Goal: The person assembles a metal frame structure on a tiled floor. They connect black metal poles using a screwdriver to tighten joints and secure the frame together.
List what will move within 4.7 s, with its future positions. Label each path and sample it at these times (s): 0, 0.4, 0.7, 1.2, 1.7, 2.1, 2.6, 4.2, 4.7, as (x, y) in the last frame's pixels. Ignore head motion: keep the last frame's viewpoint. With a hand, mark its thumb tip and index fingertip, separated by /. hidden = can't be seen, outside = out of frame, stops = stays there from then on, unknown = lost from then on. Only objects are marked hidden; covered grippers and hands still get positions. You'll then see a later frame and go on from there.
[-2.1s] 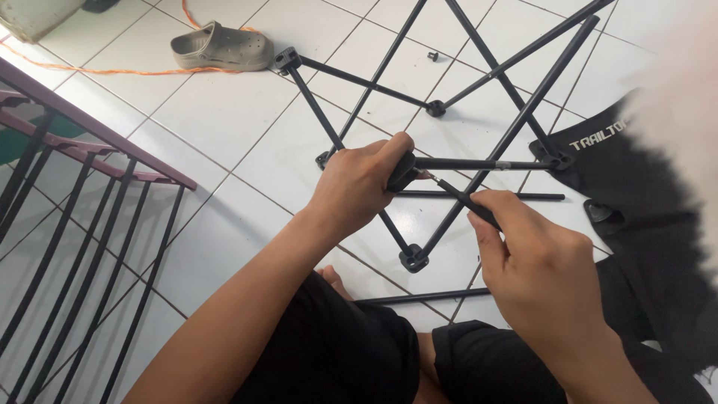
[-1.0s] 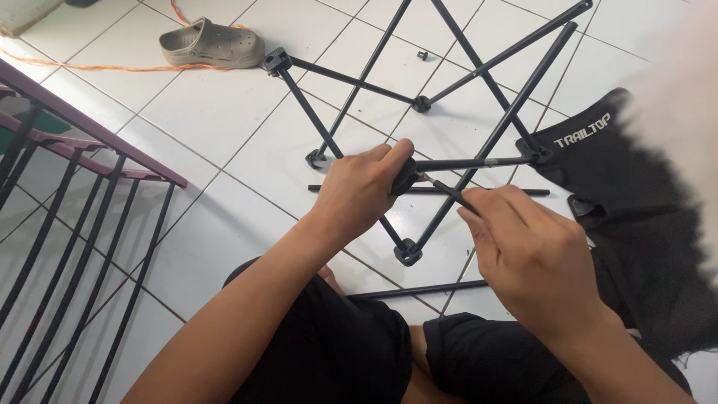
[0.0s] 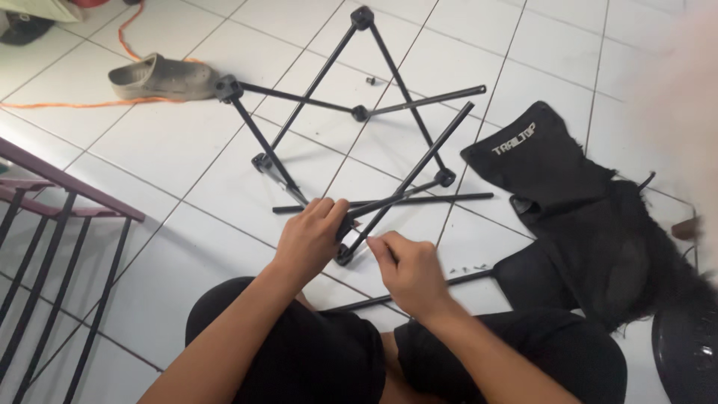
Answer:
black folding metal frame: (350, 137) (352, 137) (353, 134) (354, 145) (325, 149) (324, 148) (324, 148) (324, 148) (309, 150)
slim black screwdriver: (369, 239) (350, 245) (343, 239) (318, 249) hidden hidden hidden hidden (446, 214)
black Trailtop seat fabric: (583, 219) (583, 219) (583, 219) (583, 219) (583, 219) (584, 204) outside (641, 258) (641, 258)
black metal pole: (387, 297) (387, 297) (387, 297) (387, 297) (387, 297) (387, 297) (450, 271) (439, 292) (439, 292)
left hand: (339, 225)/(342, 207) (327, 233)/(330, 208) (311, 231)/(320, 209) (283, 232)/(295, 213) (243, 232)/(239, 201) (305, 292)/(297, 254) (393, 291)/(389, 276) (347, 251)/(353, 180) (415, 185)/(402, 158)
right hand: (371, 232)/(380, 251) (349, 237)/(356, 258) (343, 247)/(357, 251) (311, 240)/(315, 254) (500, 258)/(508, 253) (542, 230)/(551, 210) (704, 202)/(705, 204) (617, 299)/(615, 288) (472, 180)/(438, 172)

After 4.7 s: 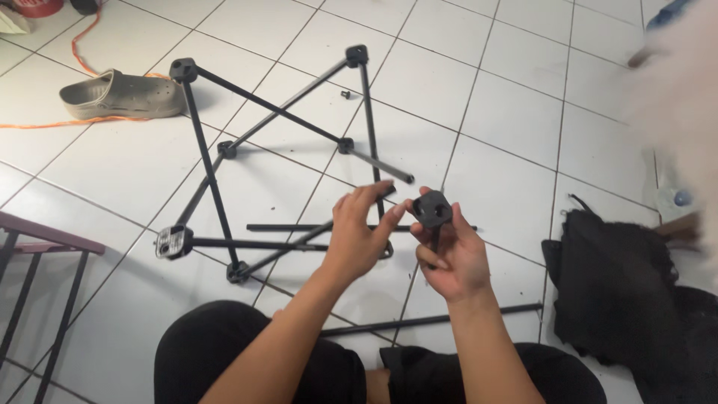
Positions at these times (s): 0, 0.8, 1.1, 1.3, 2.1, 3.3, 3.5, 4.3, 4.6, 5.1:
black folding metal frame: (286, 163) (280, 165) (280, 165) (281, 163) (285, 167) (286, 167) (288, 169) (285, 174) (280, 175) (278, 175)
slim black screwdriver: (434, 238) (460, 208) (453, 217) (450, 203) (420, 200) (420, 157) (434, 135) (435, 110) stops
black plastic corner connector: (432, 209) (440, 197) (433, 200) (420, 199) (389, 198) (386, 158) (395, 146) (399, 118) stops
left hand: (404, 209)/(390, 179) (383, 216)/(380, 196) (380, 214)/(379, 198) (382, 214)/(380, 201) (384, 220)/(378, 213) (378, 177)/(384, 143) (382, 167)/(387, 134) (387, 142)/(394, 103) (388, 141)/(393, 99) (385, 136)/(392, 93)
right hand: (462, 204)/(426, 192) (468, 186)/(443, 190) (459, 188)/(432, 198) (446, 191)/(425, 193) (394, 212)/(386, 201) (391, 173)/(386, 161) (396, 160)/(395, 129) (414, 122)/(400, 99) (419, 119)/(402, 98) (408, 113)/(397, 92)

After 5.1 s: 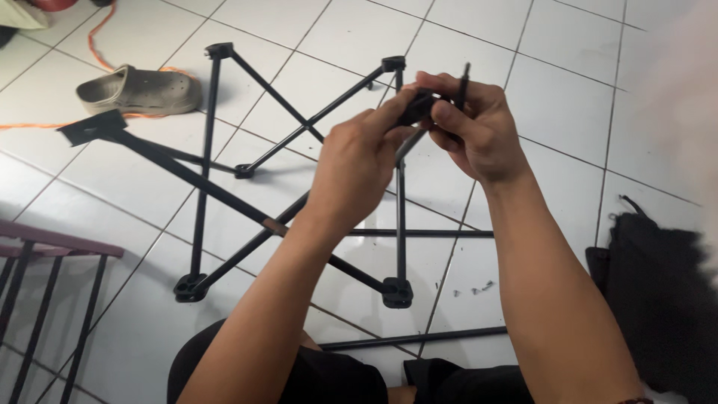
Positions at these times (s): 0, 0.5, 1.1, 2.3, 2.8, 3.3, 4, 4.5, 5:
black folding metal frame: (286, 174) (298, 169) (270, 164) (265, 172) (271, 168) (266, 159) (320, 150) (297, 152) (286, 145)
slim black screwdriver: (461, 92) (516, 227) (487, 268) (414, 159) (407, 133) (402, 121) (395, 137) (384, 142) (428, 162)
black plastic corner connector: (418, 108) (400, 108) (399, 98) (400, 102) (403, 96) (401, 101) (403, 110) (404, 120) (412, 130)
left hand: (404, 129)/(411, 77) (390, 134)/(397, 94) (393, 124)/(397, 80) (393, 131)/(396, 81) (391, 135)/(400, 86) (387, 135)/(400, 89) (388, 143)/(397, 103) (389, 149)/(399, 109) (405, 159)/(413, 110)
right hand: (430, 101)/(417, 76) (498, 227)/(502, 221) (483, 270)/(488, 265) (403, 130)/(413, 133) (400, 123)/(420, 145) (392, 127)/(411, 134) (407, 144)/(420, 142) (400, 159)/(411, 154) (410, 156)/(416, 165)

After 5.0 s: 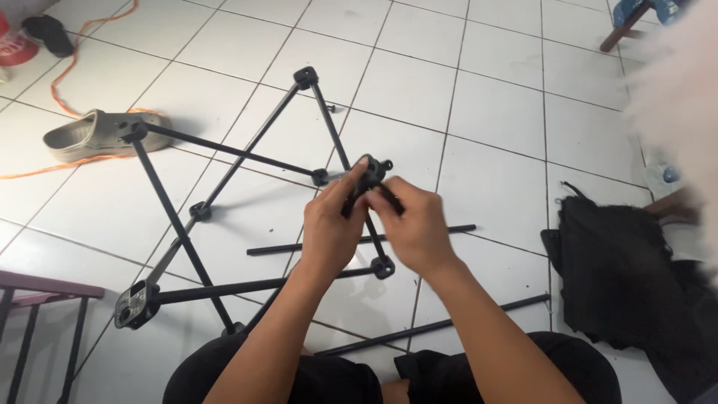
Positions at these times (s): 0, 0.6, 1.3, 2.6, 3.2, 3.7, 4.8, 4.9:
black folding metal frame: (258, 202) (267, 189) (301, 173) (307, 181) (306, 184) (303, 174) (319, 146) (323, 143)
slim black screwdriver: (389, 198) (389, 187) (388, 189) (380, 203) (374, 207) (368, 208) (389, 223) (396, 220)
black plastic corner connector: (369, 173) (364, 207) (361, 221) (356, 244) (356, 250) (350, 256) (347, 307) (347, 308)
small silver screw: hidden hidden (360, 236) (359, 260) (358, 264) hidden hidden hidden
left hand: (367, 199)/(367, 157) (368, 221)/(365, 179) (375, 234)/(375, 200) (374, 247)/(376, 211) (377, 254)/(379, 217) (364, 263)/(375, 222) (369, 331)/(350, 287) (369, 328)/(349, 290)
right hand: (372, 195)/(380, 201) (384, 192)/(372, 192) (372, 196)/(363, 189) (358, 203)/(361, 205) (349, 214)/(354, 210) (344, 215)/(348, 213) (370, 207)/(359, 220) (375, 204)/(365, 221)

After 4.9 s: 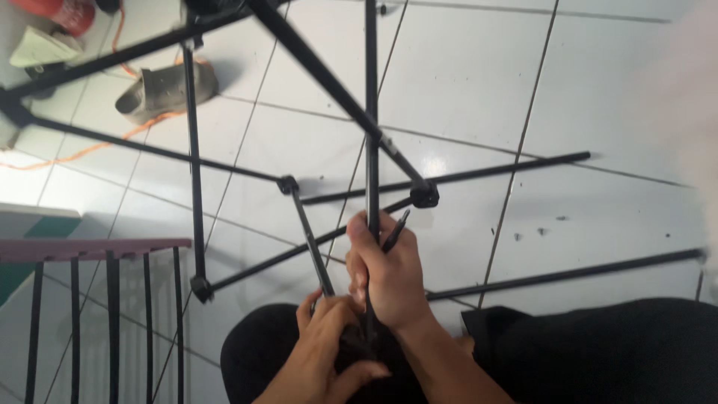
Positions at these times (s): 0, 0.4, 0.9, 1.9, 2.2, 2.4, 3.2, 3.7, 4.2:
black folding metal frame: (269, 140) (265, 153) (256, 157) (265, 169) (275, 163) (306, 146) (347, 105) (343, 125) (314, 161)
slim black screwdriver: (396, 231) (394, 240) (386, 254) (376, 249) (394, 237) (418, 218) (452, 183) (442, 195) hidden
black plastic corner connector: (357, 346) (358, 354) (347, 359) (350, 363) (357, 321) (376, 282) (385, 255) (390, 240) (323, 273)
left hand: (386, 371)/(360, 317) (388, 380)/(370, 320) (380, 352)/(360, 336) (327, 325)/(345, 355) (337, 281)/(351, 314) (355, 245)/(361, 280) (376, 190)/(377, 222) (366, 188)/(369, 218) (342, 265)/(338, 272)
right hand: (356, 217)/(350, 242) (358, 222)/(351, 246) (355, 234)/(347, 268) (335, 244)/(337, 267) (364, 216)/(365, 261) (388, 193)/(385, 228) (420, 168)/(411, 195) (416, 167)/(405, 180) (469, 178)/(473, 198)

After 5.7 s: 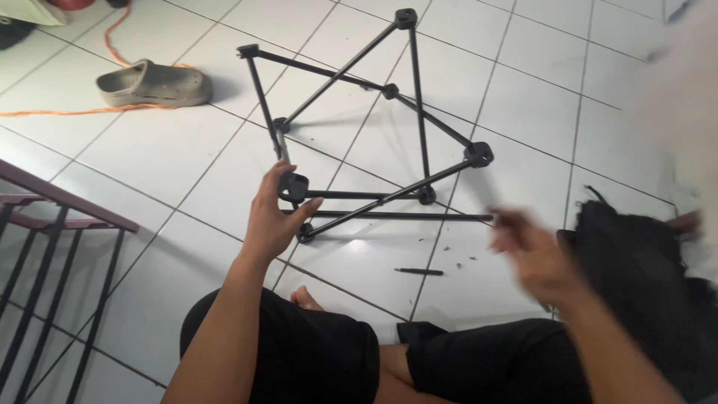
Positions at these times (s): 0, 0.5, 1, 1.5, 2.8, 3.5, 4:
black folding metal frame: (359, 135) (361, 144) (363, 134) (357, 131) (404, 124) (383, 138) (393, 148)
black metal pole: (516, 230) (612, 227) (474, 247) (403, 318) stops
black plastic corner connector: (293, 186) (276, 187) (272, 171) (272, 146) (334, 134) (332, 159) (330, 151)
left hand: (321, 201)/(295, 169) (300, 202)/(284, 174) (298, 190)/(278, 149) (301, 166)/(279, 133) (360, 166)/(341, 123) (357, 191)/(339, 155) (360, 174)/(341, 146)
right hand: (502, 236)/(491, 223) (516, 243)/(503, 229) (466, 262)/(454, 249) (401, 287)/(401, 278) (403, 192)/(409, 175) (363, 164)/(373, 185) (359, 154)/(375, 181)

